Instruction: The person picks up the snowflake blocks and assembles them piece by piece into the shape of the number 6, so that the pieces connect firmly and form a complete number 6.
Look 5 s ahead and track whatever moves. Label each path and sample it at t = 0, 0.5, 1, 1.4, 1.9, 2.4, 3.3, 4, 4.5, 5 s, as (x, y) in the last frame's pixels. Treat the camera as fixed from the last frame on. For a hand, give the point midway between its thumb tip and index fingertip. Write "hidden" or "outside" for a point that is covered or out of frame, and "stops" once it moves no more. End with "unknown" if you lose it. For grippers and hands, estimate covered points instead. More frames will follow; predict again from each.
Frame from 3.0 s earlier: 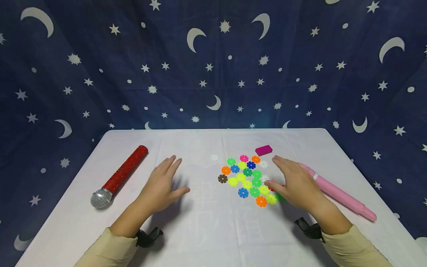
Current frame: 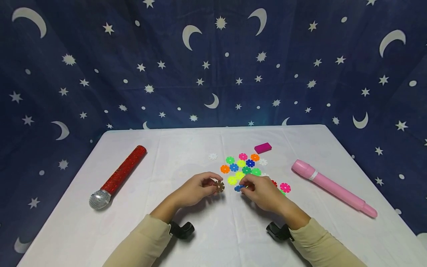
brown snowflake block: (219, 186) (222, 185) (222, 186) (224, 188) (219, 187) (209, 181) (207, 183) hidden hidden hidden
blue snowflake block: (239, 188) (233, 186) (233, 186) (231, 188) (227, 185) (218, 178) (216, 181) stops
yellow snowflake block: (232, 180) (232, 180) (232, 180) (232, 180) (232, 180) (232, 180) (234, 190) (228, 178) (227, 178) (223, 177)
right hand: (242, 191) (236, 190) (235, 190) (234, 191) (230, 186) (234, 182) (234, 192) (230, 179) stops

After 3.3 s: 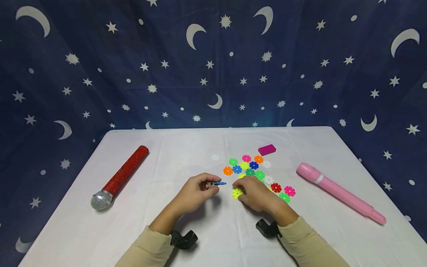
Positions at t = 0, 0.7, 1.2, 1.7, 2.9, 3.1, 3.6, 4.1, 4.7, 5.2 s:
blue snowflake block: (220, 183) (220, 183) (220, 182) (218, 181) (215, 186) (216, 187) (215, 185) (216, 188) (216, 190) (217, 192)
yellow snowflake block: (237, 193) (232, 181) (230, 181) (226, 180) (224, 184) (225, 184) (220, 180) (221, 183) (223, 184) (223, 186)
yellow snowflake block: hidden hidden hidden hidden (250, 184) (250, 184) (248, 182) (235, 181) (231, 184) (231, 185)
right hand: (237, 194) (234, 182) (232, 184) (234, 183) (251, 184) (251, 184) (248, 185) (237, 185) (234, 187) (233, 189)

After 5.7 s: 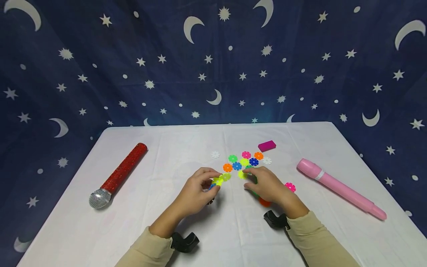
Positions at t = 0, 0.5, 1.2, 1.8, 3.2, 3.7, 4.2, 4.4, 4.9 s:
brown snowflake block: (211, 200) (211, 202) (211, 204) hidden (205, 210) (208, 214) (208, 218) (209, 218) (213, 216)
blue snowflake block: (213, 186) (213, 187) (213, 188) (211, 190) hidden (207, 207) stops
yellow snowflake block: (225, 177) (226, 178) (225, 179) (225, 180) (208, 185) (209, 187) (210, 191) (210, 191) (207, 188)
yellow snowflake block: (242, 174) (243, 183) (239, 178) (235, 177) (221, 179) (221, 181) (223, 184) (221, 183) (218, 179)
green snowflake block: hidden hidden hidden hidden hidden (259, 179) (259, 178) (252, 175) (231, 181)
right hand: (245, 180) (245, 185) (241, 177) (236, 178) (247, 175) (259, 179) (258, 177) (253, 177) (235, 183)

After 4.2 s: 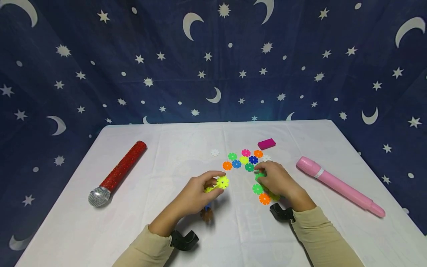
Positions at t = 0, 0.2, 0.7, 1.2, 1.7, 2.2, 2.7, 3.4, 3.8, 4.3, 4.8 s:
brown snowflake block: (207, 216) (209, 216) (213, 214) (209, 214) (205, 217) (209, 217) (221, 218) (218, 220) (209, 221) stops
yellow snowflake block: (223, 182) (221, 181) (218, 177) (220, 179) (219, 183) (216, 181) (214, 182) (214, 184) (212, 183) stops
green snowflake block: (259, 177) (252, 173) (230, 179) (230, 178) (227, 182) (225, 179) (221, 177) stops
green snowflake block: (258, 189) (258, 189) (258, 189) (258, 189) (258, 189) (258, 189) (258, 189) (257, 180) (241, 176) (233, 179) (232, 177)
right hand: (258, 175) (253, 176) (235, 181) (234, 181) (232, 185) (237, 179) (255, 182) (256, 181) (243, 175) (236, 181) (234, 180)

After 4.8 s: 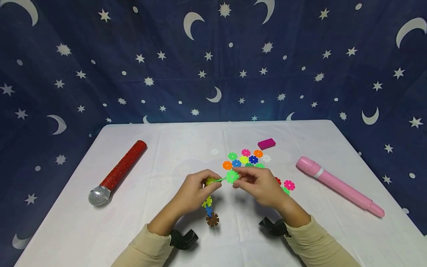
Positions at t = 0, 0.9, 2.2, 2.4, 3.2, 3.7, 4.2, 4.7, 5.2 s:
brown snowflake block: (212, 220) (211, 221) (215, 220) (216, 221) (221, 225) (219, 228) (215, 231) (222, 231) (220, 230)
blue snowflake block: (209, 211) (208, 212) (211, 212) (210, 213) (214, 218) (213, 220) (209, 223) (214, 224) (213, 223)
yellow snowflake block: (207, 202) (208, 203) (207, 205) (207, 205) (208, 210) (207, 211) (203, 214) (208, 216) (207, 215)
green snowflake block: (221, 179) (219, 180) (212, 181) (212, 182) hidden hidden hidden hidden hidden
green snowflake block: (232, 177) (229, 178) (221, 177) (222, 178) (221, 178) (221, 177) (219, 180) stops
orange snowflake block: hidden hidden (265, 198) (264, 198) (238, 176) (231, 178) (227, 180) stops
right hand: (234, 179) (231, 181) (260, 193) (262, 195) (241, 181) (235, 180) (231, 185) (233, 181) (263, 176)

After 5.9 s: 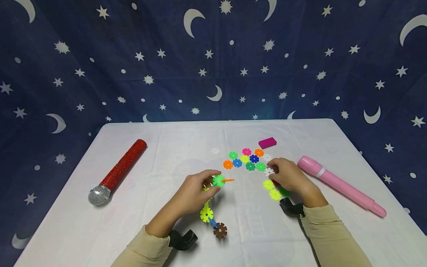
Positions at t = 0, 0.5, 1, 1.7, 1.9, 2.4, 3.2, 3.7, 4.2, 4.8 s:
brown snowflake block: (220, 230) (226, 230) (228, 231) (232, 229) (245, 226) (244, 219) (241, 218) (237, 211) (241, 215) (238, 220)
blue snowflake block: (213, 223) (218, 223) (220, 225) (224, 224) (235, 223) (234, 217) (231, 216) (227, 210) (231, 215) (229, 219)
yellow snowflake block: (207, 215) (211, 216) (212, 218) (215, 217) (225, 220) (225, 216) (222, 215) (219, 209) (222, 213) (220, 217)
yellow snowflake block: (206, 206) (209, 206) (210, 207) (212, 207) (219, 212) (219, 209) (217, 208) (214, 205) (216, 208) (214, 210)
green snowflake block: (219, 181) (218, 179) (219, 181) (218, 180) (218, 182) (213, 179) (212, 180) (207, 180) (208, 180) (208, 183)
orange snowflake block: (228, 180) (227, 178) (228, 178) (227, 176) (225, 178) (218, 173) (220, 175) (216, 177) stops
white snowflake block: (270, 171) (253, 167) (239, 174) (236, 173) (234, 174) (226, 168) (227, 170) (223, 172) (226, 171) (226, 174)
yellow snowflake block: (269, 185) (269, 185) (269, 185) (269, 185) (269, 185) (269, 185) (259, 171) (245, 174) (237, 175) (235, 176)
right hand: (271, 172) (255, 169) (241, 175) (237, 176) (236, 175) (260, 177) (261, 173) (248, 177) (243, 179) (241, 180)

